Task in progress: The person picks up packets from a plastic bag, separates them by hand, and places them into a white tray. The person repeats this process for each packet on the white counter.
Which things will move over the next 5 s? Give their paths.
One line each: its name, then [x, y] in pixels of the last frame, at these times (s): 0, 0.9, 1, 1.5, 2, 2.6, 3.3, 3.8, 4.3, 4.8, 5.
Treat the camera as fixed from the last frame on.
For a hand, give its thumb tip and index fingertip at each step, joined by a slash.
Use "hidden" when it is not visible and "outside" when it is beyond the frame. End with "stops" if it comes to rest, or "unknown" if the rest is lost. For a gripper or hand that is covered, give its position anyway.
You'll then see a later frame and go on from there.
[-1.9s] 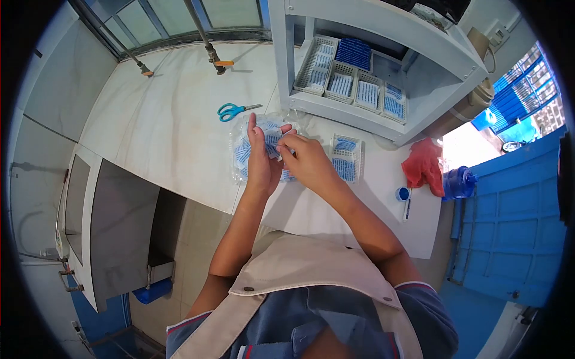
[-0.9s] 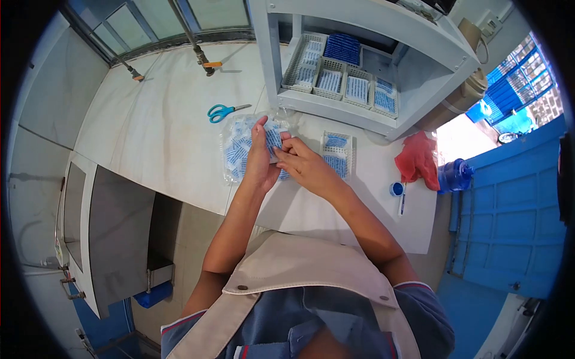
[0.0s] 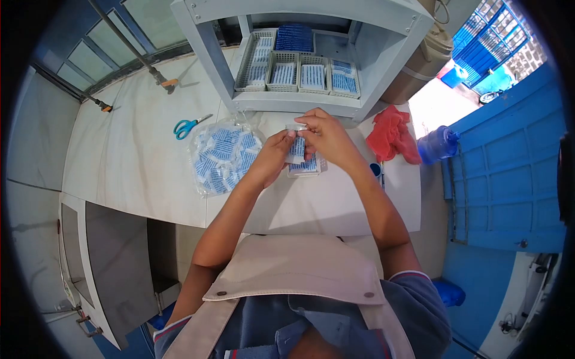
stack of blue-and-white packets: hidden hidden hidden [221, 150] [216, 154] [213, 150] [216, 150] [222, 154] [200, 174] [201, 172] [206, 169]
left hand: [294, 130]/[307, 138] [210, 161]/[211, 153] [208, 159]/[203, 145] [218, 155]/[211, 145] [219, 165]/[214, 165] [208, 155]/[208, 147] [211, 156]/[209, 145] [216, 153]/[217, 146] [202, 169]/[205, 164] [197, 167]/[194, 151] [202, 162]/[197, 146]
right hand: [304, 131]/[300, 118] [234, 152]/[233, 149] [224, 153]/[225, 148] [228, 157]/[228, 147] [224, 159]/[222, 152] [215, 147]/[217, 148] [217, 145]/[220, 140] [225, 149]/[224, 147] [217, 147]/[214, 145] [222, 141]/[222, 139] [218, 140]/[219, 142]

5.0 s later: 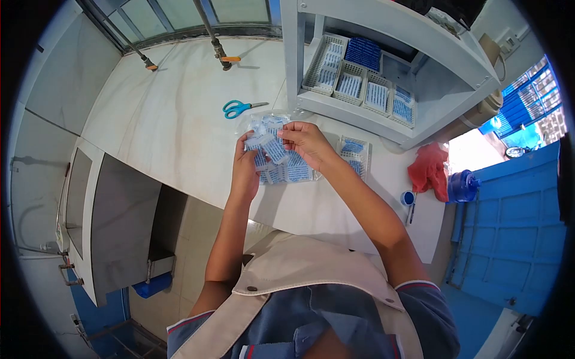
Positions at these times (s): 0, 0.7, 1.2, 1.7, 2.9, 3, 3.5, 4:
stack of blue-and-white packets: [257, 156] [263, 156] [261, 166] [284, 154] [279, 159] [284, 166] [267, 168] [261, 172]
left hand: [255, 148]/[253, 131] [258, 142]/[262, 133] [259, 165]/[256, 144] [289, 153]/[287, 143] [284, 151]/[279, 130] [273, 146]/[271, 130] [253, 150]/[259, 147] [256, 155]/[252, 145]
right hand: [279, 131]/[280, 133] [274, 146]/[279, 137] [281, 158]/[285, 154] [292, 142]/[296, 145] [287, 145]/[291, 130] [279, 143]/[286, 132] [277, 185]/[268, 175] [280, 137]/[278, 135]

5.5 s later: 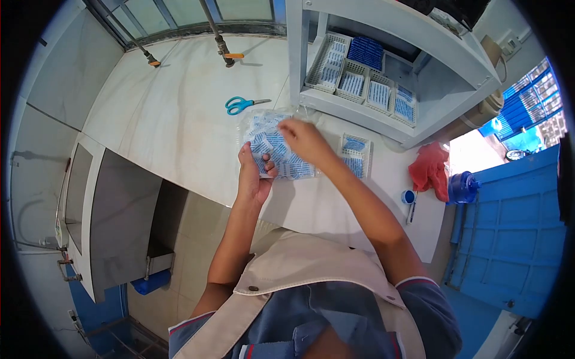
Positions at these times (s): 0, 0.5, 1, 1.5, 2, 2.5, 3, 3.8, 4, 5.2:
stack of blue-and-white packets: [260, 163] [259, 160] [261, 164] [237, 158] [256, 140] [261, 138] [256, 136] [268, 154] [275, 160] [252, 138]
blue-and-white packet: hidden hidden hidden hidden [272, 133] [281, 138] [295, 143] [299, 141] hidden hidden
left hand: [246, 146]/[256, 144] [247, 141]/[261, 140] [253, 147]/[262, 142] [250, 153]/[247, 145] [270, 135]/[266, 137] [272, 137]/[274, 125] [268, 137]/[268, 123] [278, 140]/[277, 125] [275, 144]/[275, 133] [274, 134]/[267, 124]
right hand: [280, 139]/[279, 131] [290, 130]/[289, 130] [267, 161]/[268, 158] [264, 156]/[268, 146] [275, 136]/[276, 135] [280, 133]/[279, 125] [291, 135]/[293, 125] [293, 128]/[294, 119] [285, 147]/[282, 135] [293, 122]/[291, 121]

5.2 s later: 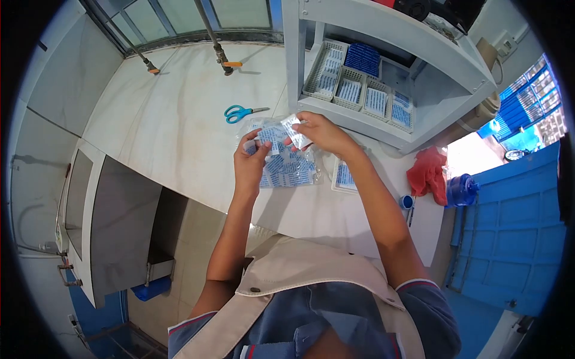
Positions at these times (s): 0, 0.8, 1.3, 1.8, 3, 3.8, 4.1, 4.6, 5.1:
stack of blue-and-white packets: [251, 147] [269, 151] [259, 168] [247, 175] [259, 145] [254, 149] [262, 152] [278, 155] [295, 151]
blue-and-white packet: [296, 132] [280, 142] hidden hidden hidden hidden hidden hidden hidden
blue-and-white packet: hidden hidden hidden hidden [273, 133] [280, 139] [285, 140] [281, 153] hidden
left hand: [273, 142]/[266, 133] [286, 147]/[283, 139] [247, 156]/[254, 146] [242, 159]/[244, 158] [275, 142]/[272, 145] [269, 142]/[269, 138] [273, 149]/[277, 140] [262, 131]/[287, 133] [278, 132]/[297, 135]
right hand: [291, 131]/[289, 129] [282, 139]/[286, 142] [264, 172]/[265, 171] [259, 145]/[255, 134] [277, 126]/[275, 127] [288, 136]/[287, 134] [291, 136]/[291, 133] [286, 153]/[280, 138] [303, 169]/[298, 147]

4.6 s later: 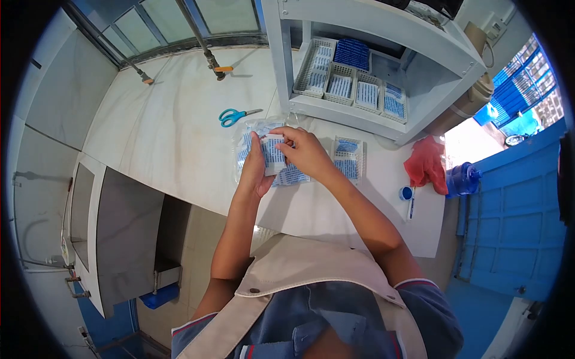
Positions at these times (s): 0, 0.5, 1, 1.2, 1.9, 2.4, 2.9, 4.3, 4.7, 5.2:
stack of blue-and-white packets: [272, 154] [288, 150] [319, 148] [333, 149] [349, 146] stops
left hand: [254, 131]/[279, 132] [270, 131]/[290, 133] [320, 131]/[319, 134] [336, 135]/[331, 137] [341, 151]/[344, 145] [339, 154]/[345, 142] [339, 151]/[341, 136] [237, 149]/[235, 142] [140, 180]/[140, 174] [211, 239]/[227, 239]
right hand: [279, 152]/[272, 138] [297, 166]/[290, 145] [328, 163]/[328, 146] [344, 161]/[347, 147] [362, 152]/[361, 148] [361, 156]/[360, 150] [360, 156]/[363, 140] [277, 148]/[279, 146] [267, 146]/[271, 140] [268, 145]/[270, 139]

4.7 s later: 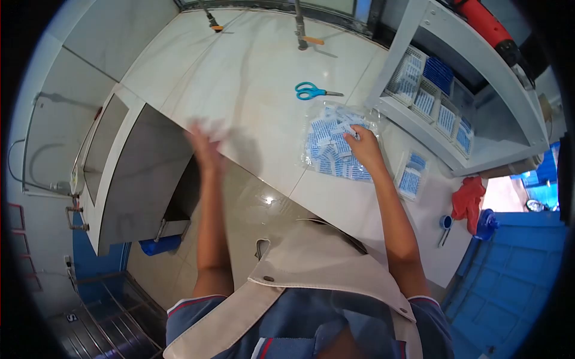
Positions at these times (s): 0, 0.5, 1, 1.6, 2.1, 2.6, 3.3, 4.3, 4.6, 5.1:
blue-and-white packet: [351, 132] [352, 130] [357, 131] [339, 127] [338, 129] [336, 141] hidden hidden hidden hidden
left hand: [195, 127]/[193, 120] [250, 210]/[264, 213] [283, 131]/[284, 122] [153, 197]/[153, 199] [186, 156]/[180, 150] [249, 259]/[246, 262] [259, 107]/[297, 100] [121, 224]/[132, 196] [123, 275]/[122, 251] [113, 242]/[119, 216]
right hand: [345, 134]/[349, 129] [346, 134]/[348, 128] [352, 134]/[354, 128] [334, 128]/[337, 122] [338, 129]/[339, 125] [341, 130]/[343, 125] [353, 132]/[353, 129] [172, 190]/[176, 191] [177, 189]/[180, 183] [173, 187]/[176, 182]

